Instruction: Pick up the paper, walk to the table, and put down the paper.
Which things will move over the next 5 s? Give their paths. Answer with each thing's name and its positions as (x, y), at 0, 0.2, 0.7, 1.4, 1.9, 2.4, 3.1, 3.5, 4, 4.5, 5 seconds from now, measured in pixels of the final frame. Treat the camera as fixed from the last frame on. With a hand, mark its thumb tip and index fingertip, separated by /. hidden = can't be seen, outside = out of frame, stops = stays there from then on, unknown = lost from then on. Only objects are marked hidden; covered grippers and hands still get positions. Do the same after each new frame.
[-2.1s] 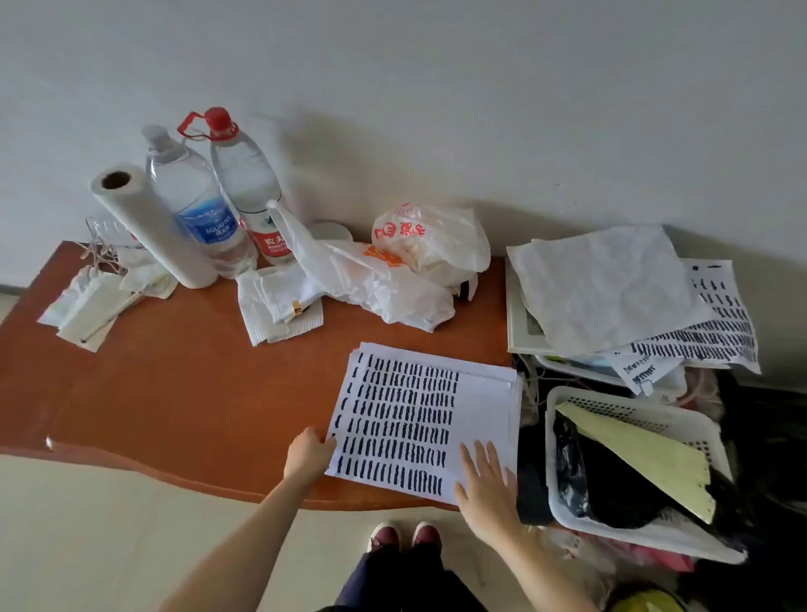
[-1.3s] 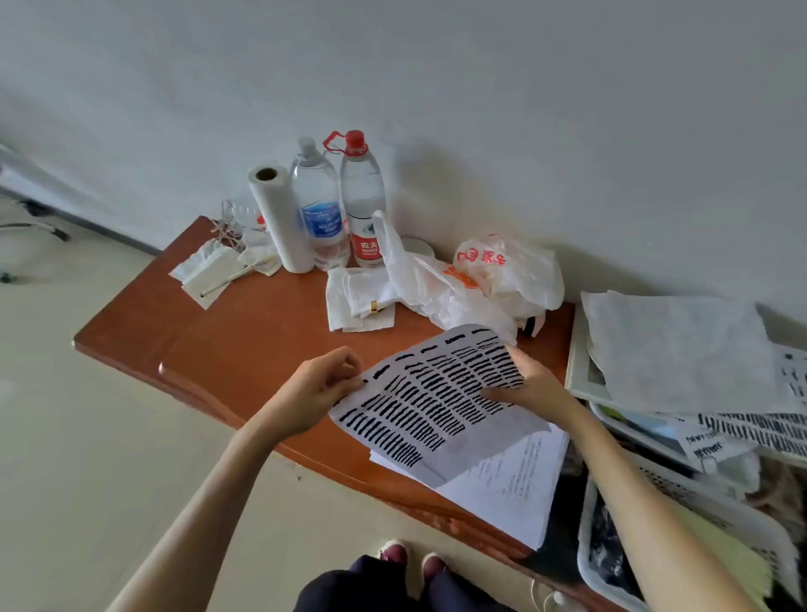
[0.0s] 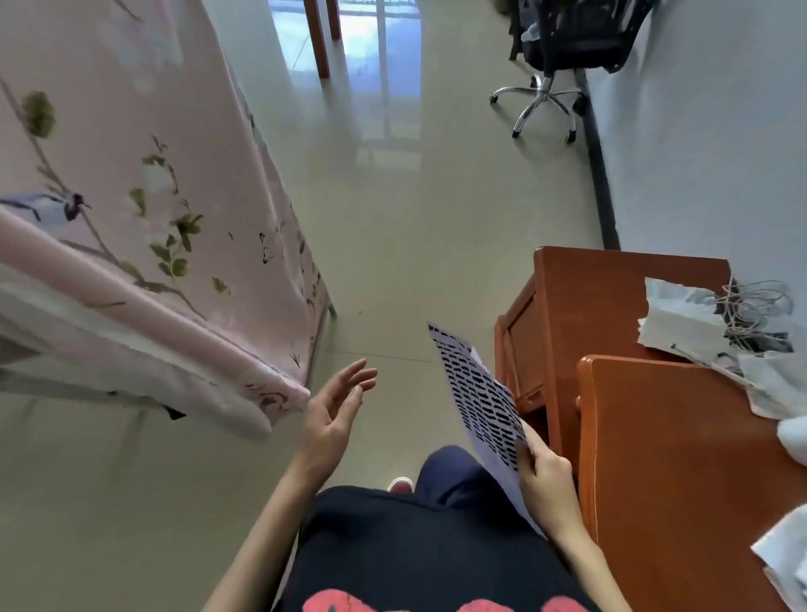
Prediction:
white paper sheet with black marks: (485, 423) (494, 327) (448, 110) (389, 17) outside outside outside outside outside outside outside
left hand: (359, 390)/(368, 363) (382, 294)/(386, 271) (389, 142)/(384, 125) outside outside outside outside outside outside outside outside
right hand: (514, 442)/(509, 410) (522, 329)/(518, 316) (471, 111)/(460, 108) (409, 16)/(399, 13) outside outside outside outside outside outside outside

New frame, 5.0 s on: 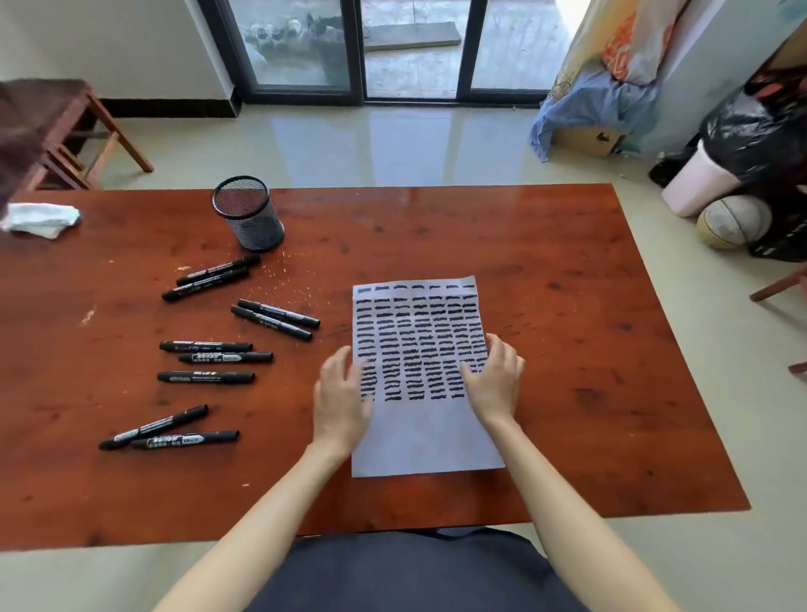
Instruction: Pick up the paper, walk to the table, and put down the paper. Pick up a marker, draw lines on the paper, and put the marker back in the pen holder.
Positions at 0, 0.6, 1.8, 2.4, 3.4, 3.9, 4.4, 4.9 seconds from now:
white paper sheet with black marks: (422, 375) (439, 298) stops
black marker: (187, 440) (187, 440) (195, 402) (286, 389) (482, 341) (474, 315) (477, 360) (481, 335)
left hand: (368, 398)/(363, 362) (418, 415)/(413, 380) (203, 403)/(197, 401) (256, 404)/(278, 394) (464, 366)/(466, 393) (417, 390)/(409, 395) (450, 381)/(421, 372) (423, 370)/(420, 355)
right hand: (466, 363)/(486, 341) (436, 416)/(443, 372) (250, 403)/(256, 384) (331, 358)/(323, 357) (467, 308)/(499, 330) (481, 282)/(464, 300) (457, 372)/(463, 351) (456, 343)/(469, 332)

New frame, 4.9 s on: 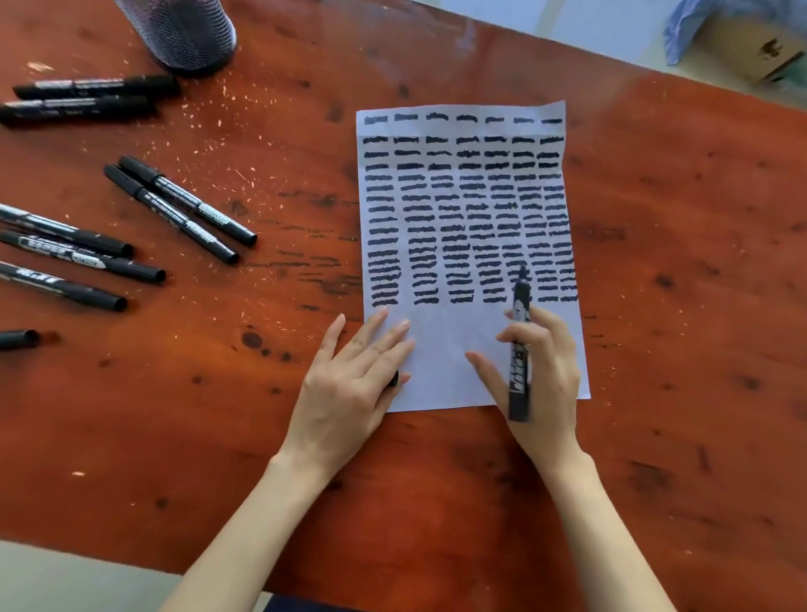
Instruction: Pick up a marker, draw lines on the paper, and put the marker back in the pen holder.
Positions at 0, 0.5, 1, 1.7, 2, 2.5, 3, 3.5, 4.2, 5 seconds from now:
black marker: (520, 347) (461, 319) (449, 325) (444, 323) (446, 322) (450, 324) (455, 323) (456, 324) (464, 322) (499, 292)
left hand: (405, 365)/(408, 336) (398, 354)/(402, 337) (390, 366)/(396, 340) (390, 367)/(394, 341) (389, 369)/(395, 341) (379, 378)/(386, 343) (376, 376)/(384, 342) (375, 377)/(385, 343) (376, 376)/(384, 344) (386, 392)/(385, 359)
right hand: (472, 343)/(499, 329) (410, 286)/(433, 290) (403, 291)/(409, 317) (400, 294)/(409, 321) (403, 292)/(414, 321) (406, 294)/(418, 322) (410, 293)/(422, 323) (412, 293)/(423, 322) (419, 292)/(429, 323) (451, 258)/(461, 270)

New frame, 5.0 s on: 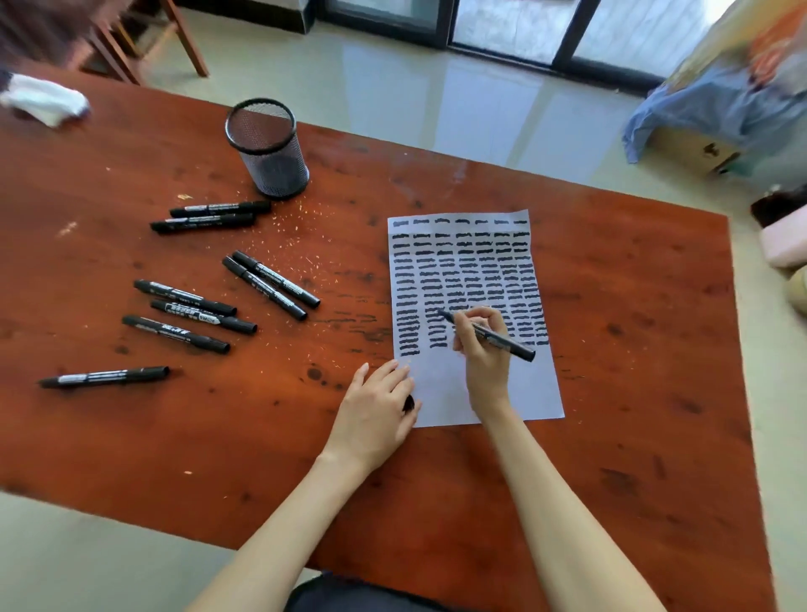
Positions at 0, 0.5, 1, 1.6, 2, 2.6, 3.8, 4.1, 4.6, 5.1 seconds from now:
black marker: (488, 334) (625, 430) (642, 458) (572, 435) (542, 427) (407, 375) (270, 149) stops
black marker: (276, 279) (276, 279) (276, 279) (276, 279) (276, 279) (276, 279) (276, 279) (276, 279) (289, 266) (422, 380)
left hand: (412, 413)/(410, 388) (470, 432)/(454, 397) (509, 472)/(500, 457) (532, 489)/(539, 449) (499, 465)/(479, 447) (388, 415)/(398, 451) (243, 348)/(258, 342) (245, 356)/(260, 352) (248, 383)/(263, 375) (360, 358)/(372, 350)
right hand: (455, 313)/(462, 320) (616, 402)/(597, 436) (647, 442)/(601, 467) (595, 434)/(564, 377) (631, 361)/(643, 417) (428, 286)/(422, 343) (255, 149)/(271, 135) (271, 197)/(282, 192) (297, 271)/(317, 273) (431, 379)/(432, 388)

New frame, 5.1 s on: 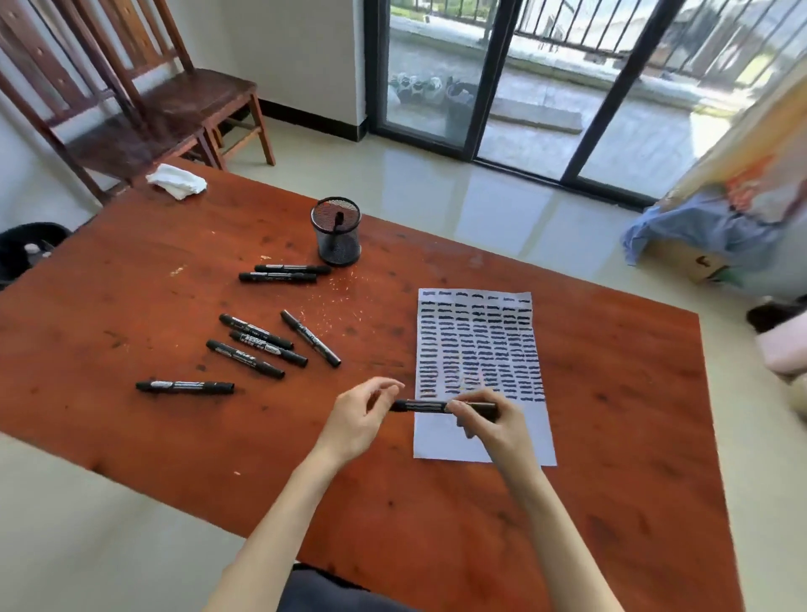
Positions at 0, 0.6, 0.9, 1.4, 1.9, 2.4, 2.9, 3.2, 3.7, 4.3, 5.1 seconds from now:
black marker: (441, 406) (534, 433) (498, 430) (528, 372) (494, 386) (496, 404) stops
left hand: (396, 384)/(404, 381) (509, 449)/(496, 474) (484, 435)/(468, 471) (452, 429)/(449, 458) (440, 417)/(434, 406) (446, 432)/(444, 403) stops
right hand: (449, 405)/(450, 411) (534, 382)/(558, 423) (494, 388)/(522, 416) (537, 334)/(539, 353) (487, 377)/(483, 373) (480, 393)/(480, 383) (473, 381)/(477, 395) (471, 381)/(473, 398) (469, 383)/(473, 402) (471, 384)/(474, 404) (477, 384)/(479, 401)

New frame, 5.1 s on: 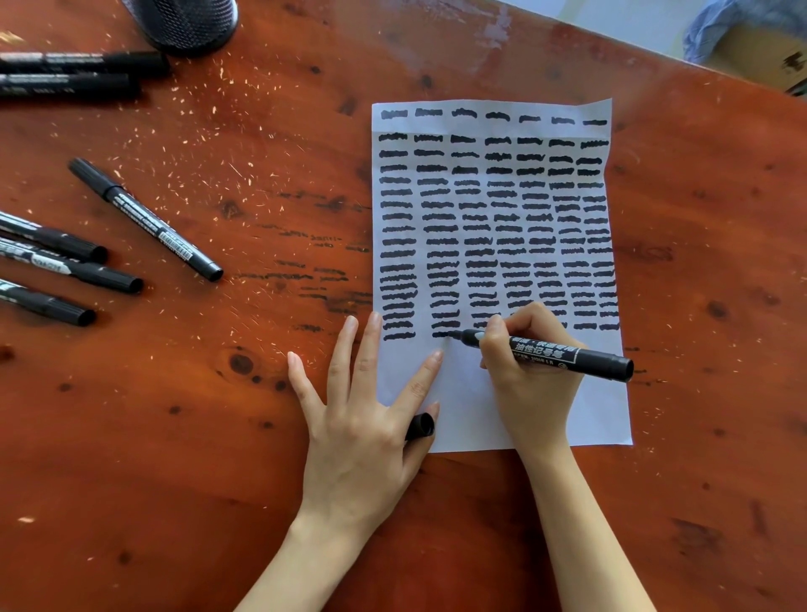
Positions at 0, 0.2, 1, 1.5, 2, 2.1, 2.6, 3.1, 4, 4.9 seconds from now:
black marker: (542, 352) (545, 353) (550, 354) (565, 354) (581, 328) (589, 320) hidden hidden hidden (174, 283)
left hand: (426, 394)/(429, 342) (428, 393)/(429, 342) (426, 395)/(429, 343) (426, 397)/(429, 346) (431, 395)/(419, 340) (425, 397)/(414, 367) unknown
right hand: (496, 315)/(498, 348) (497, 314)/(499, 344) (504, 315)/(508, 348) (521, 314)/(524, 351) (532, 293)/(545, 326) (538, 279)/(555, 310) unknown

